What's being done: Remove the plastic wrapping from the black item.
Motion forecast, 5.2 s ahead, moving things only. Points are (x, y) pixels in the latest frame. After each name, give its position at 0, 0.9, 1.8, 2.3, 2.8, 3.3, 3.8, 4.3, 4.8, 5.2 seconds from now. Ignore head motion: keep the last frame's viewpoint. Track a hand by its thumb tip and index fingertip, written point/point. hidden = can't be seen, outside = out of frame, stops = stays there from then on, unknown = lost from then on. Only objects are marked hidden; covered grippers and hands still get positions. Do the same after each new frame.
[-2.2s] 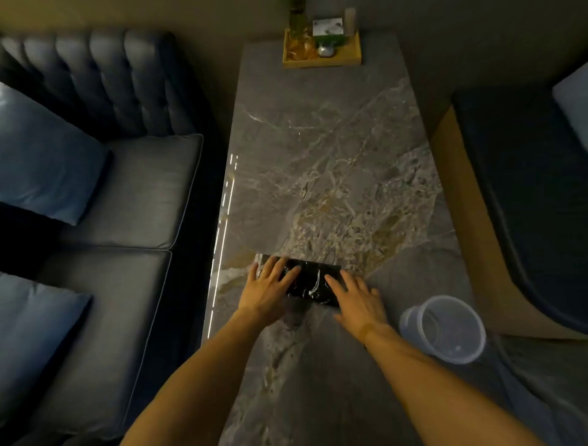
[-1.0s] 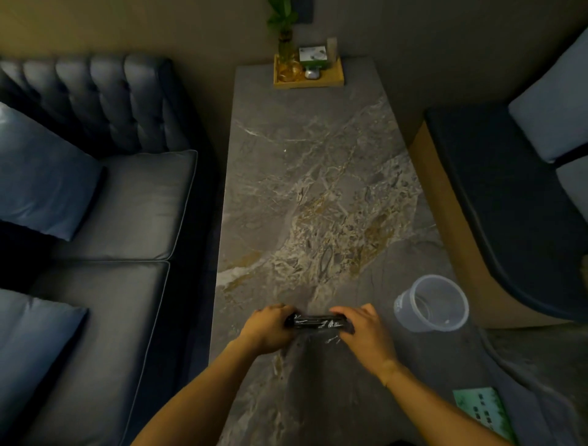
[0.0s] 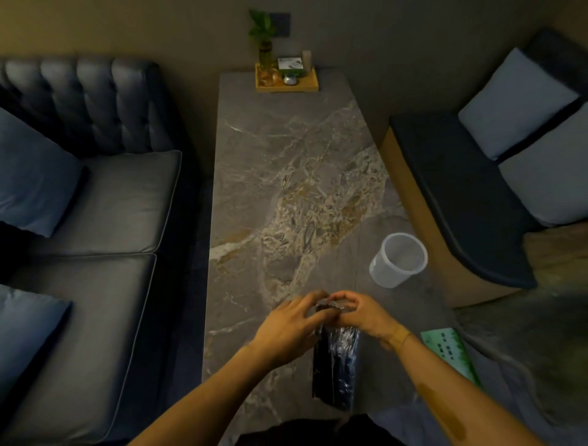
bundle of black straws: (334, 360) (378, 347) (361, 323) (355, 316) (354, 316) (357, 316) (340, 294) (353, 274) (359, 285) (350, 281)
clear plastic wrapping: (340, 354) (382, 341) (364, 318) (362, 307) (358, 301) (360, 309) (351, 292) (355, 284) (360, 295) (355, 292)
left hand: (322, 331)/(337, 305) (356, 285)/(351, 284) (353, 279)/(350, 278) (353, 277)/(350, 276) (352, 276)/(354, 275) (356, 274)/(353, 273) (331, 262)/(331, 259) (335, 243)/(330, 230) (351, 272)/(351, 260) (335, 264)/(338, 258)
right hand: (331, 323)/(327, 302) (360, 298)/(354, 290) (360, 282)/(355, 279) (350, 293)/(363, 254) (349, 290)/(369, 263) (359, 276)/(357, 265) (382, 268)/(381, 262) (361, 252)/(358, 250) (353, 263)/(350, 264) (365, 256)/(368, 260)

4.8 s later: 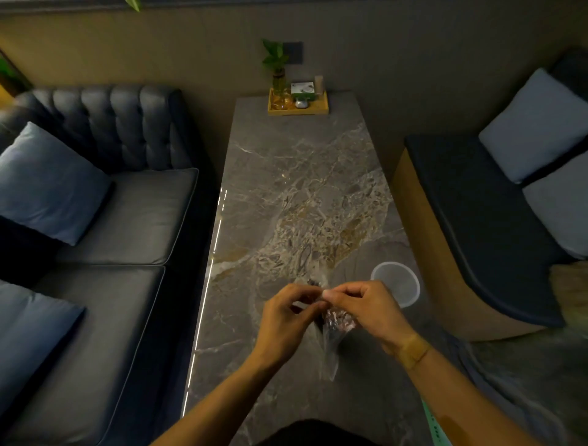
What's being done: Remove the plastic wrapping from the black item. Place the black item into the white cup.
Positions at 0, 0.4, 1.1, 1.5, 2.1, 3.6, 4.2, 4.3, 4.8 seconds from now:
bundle of black straws: (331, 319) (322, 314) (313, 301) (312, 293) (321, 298) (324, 256) (349, 258) (351, 259) (373, 258)
clear plastic wrapping: (331, 329) (326, 325) (314, 316) (309, 315) (310, 304) (349, 252) (369, 244) (371, 244) (391, 235)
left hand: (325, 304)/(325, 291) (310, 294)/(313, 289) (296, 281)/(299, 279) (289, 320)/(289, 298) (296, 337)/(294, 340) (297, 221)/(298, 219) (338, 204)/(341, 199) (341, 204)/(345, 198) (376, 188)/(375, 184)
right hand: (325, 295)/(322, 296) (338, 289)/(342, 292) (319, 305)/(323, 290) (315, 284)/(319, 280) (321, 263)/(323, 262) (425, 262)/(422, 254) (432, 271)/(431, 264) (433, 273)/(432, 265) (439, 277)/(437, 267)

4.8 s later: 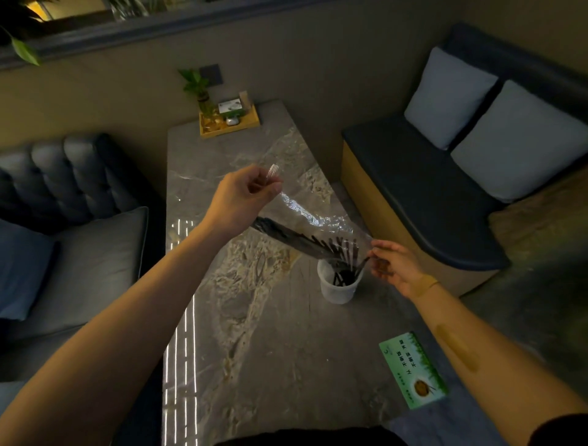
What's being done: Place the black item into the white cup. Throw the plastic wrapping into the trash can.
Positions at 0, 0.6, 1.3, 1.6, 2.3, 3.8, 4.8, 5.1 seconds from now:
bundle of black straws: (317, 250) (333, 256) (339, 261) stops
clear plastic wrapping: (314, 225) (326, 215) (332, 208) (343, 202) (328, 183) (229, 388) (243, 383) (243, 383)
left hand: (279, 187)/(278, 183) (309, 168)/(308, 165) (334, 151)/(337, 151) (348, 142)/(351, 138) (323, 111)/(326, 108) (170, 393)/(169, 388) (227, 364)/(228, 350) (281, 330)/(279, 308)
right hand: (373, 251)/(370, 243) (376, 260)/(373, 254) (372, 264)/(370, 257) (374, 261)/(373, 254) (369, 247)/(366, 239) (289, 353)/(290, 335) (337, 345)/(342, 331) (375, 317)/(380, 290)

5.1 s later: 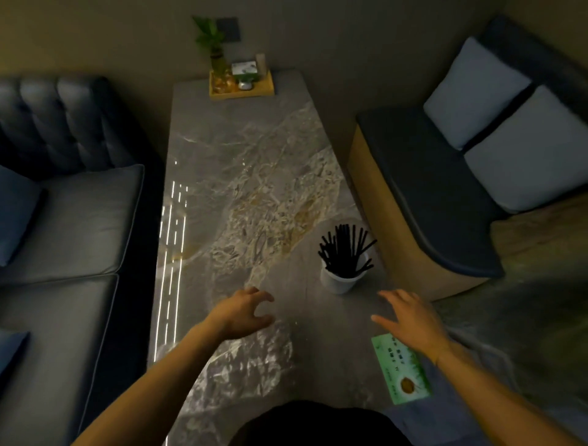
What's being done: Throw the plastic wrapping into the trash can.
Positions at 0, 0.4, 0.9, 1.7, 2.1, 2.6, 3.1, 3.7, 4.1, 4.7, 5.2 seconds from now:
bundle of black straws: (345, 253) (345, 253) (343, 249) (342, 245) (335, 251) (335, 249) (331, 246) (339, 255) (329, 250) (324, 256) (330, 259)
left hand: (276, 315)/(275, 292) (325, 286)/(317, 224) (365, 264)/(331, 217) (361, 248)/(338, 216) (355, 261)/(337, 222) (359, 261)/(333, 217) (347, 266)/(323, 228) (322, 259)/(312, 227) (333, 275)/(319, 229) (328, 276)/(309, 237) (296, 301)/(287, 268)
right hand: (374, 314)/(381, 287) (351, 289)/(367, 242) (341, 276)/(349, 230) (340, 247)/(342, 235) (329, 260)/(332, 243) (331, 252)/(332, 244) (319, 247)/(326, 220) (364, 256)/(358, 224) (320, 275)/(325, 231) (318, 272)/(321, 239) (355, 281)/(374, 243)

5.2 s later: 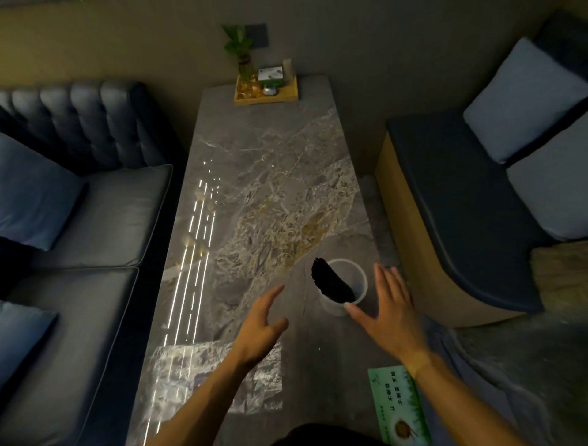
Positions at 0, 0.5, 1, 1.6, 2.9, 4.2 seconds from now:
clear plastic wrapping: (213, 379) (213, 379) (213, 379) (209, 386) (214, 393) outside
left hand: (286, 323)/(282, 286) (223, 384)/(227, 347) (167, 378)/(160, 344) (170, 375)/(166, 349) (171, 349)/(172, 342) outside
right hand: (350, 309)/(378, 268) (313, 370)/(320, 339) (258, 373)/(278, 321) (268, 372)/(279, 352) (282, 376)/(288, 371) outside

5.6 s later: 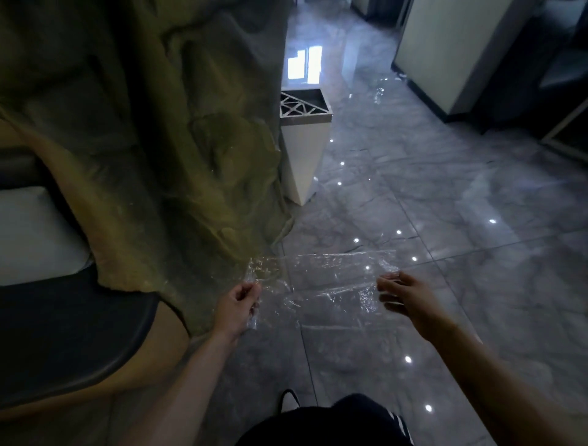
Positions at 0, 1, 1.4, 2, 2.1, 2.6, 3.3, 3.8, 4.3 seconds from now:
clear plastic wrapping: (320, 288) (408, 194) (439, 180) (422, 142) (412, 133) (398, 110) (426, 78) (416, 67) (375, 49)
left hand: (259, 285)/(260, 287) (357, 198)/(359, 197) (392, 195)/(392, 192) (392, 151)/(390, 148) (389, 143)/(389, 141) (378, 118)/(379, 116) (407, 86)/(406, 87) (402, 75)/(401, 77) (364, 64)/(364, 61)
right hand: (379, 280)/(377, 280) (460, 194)/(455, 191) (447, 189)/(449, 187) (439, 145)/(437, 145) (432, 136)/(430, 136) (416, 107)/(415, 107) (444, 78)/(443, 79) (433, 66)/(432, 67) (390, 46)/(389, 47)

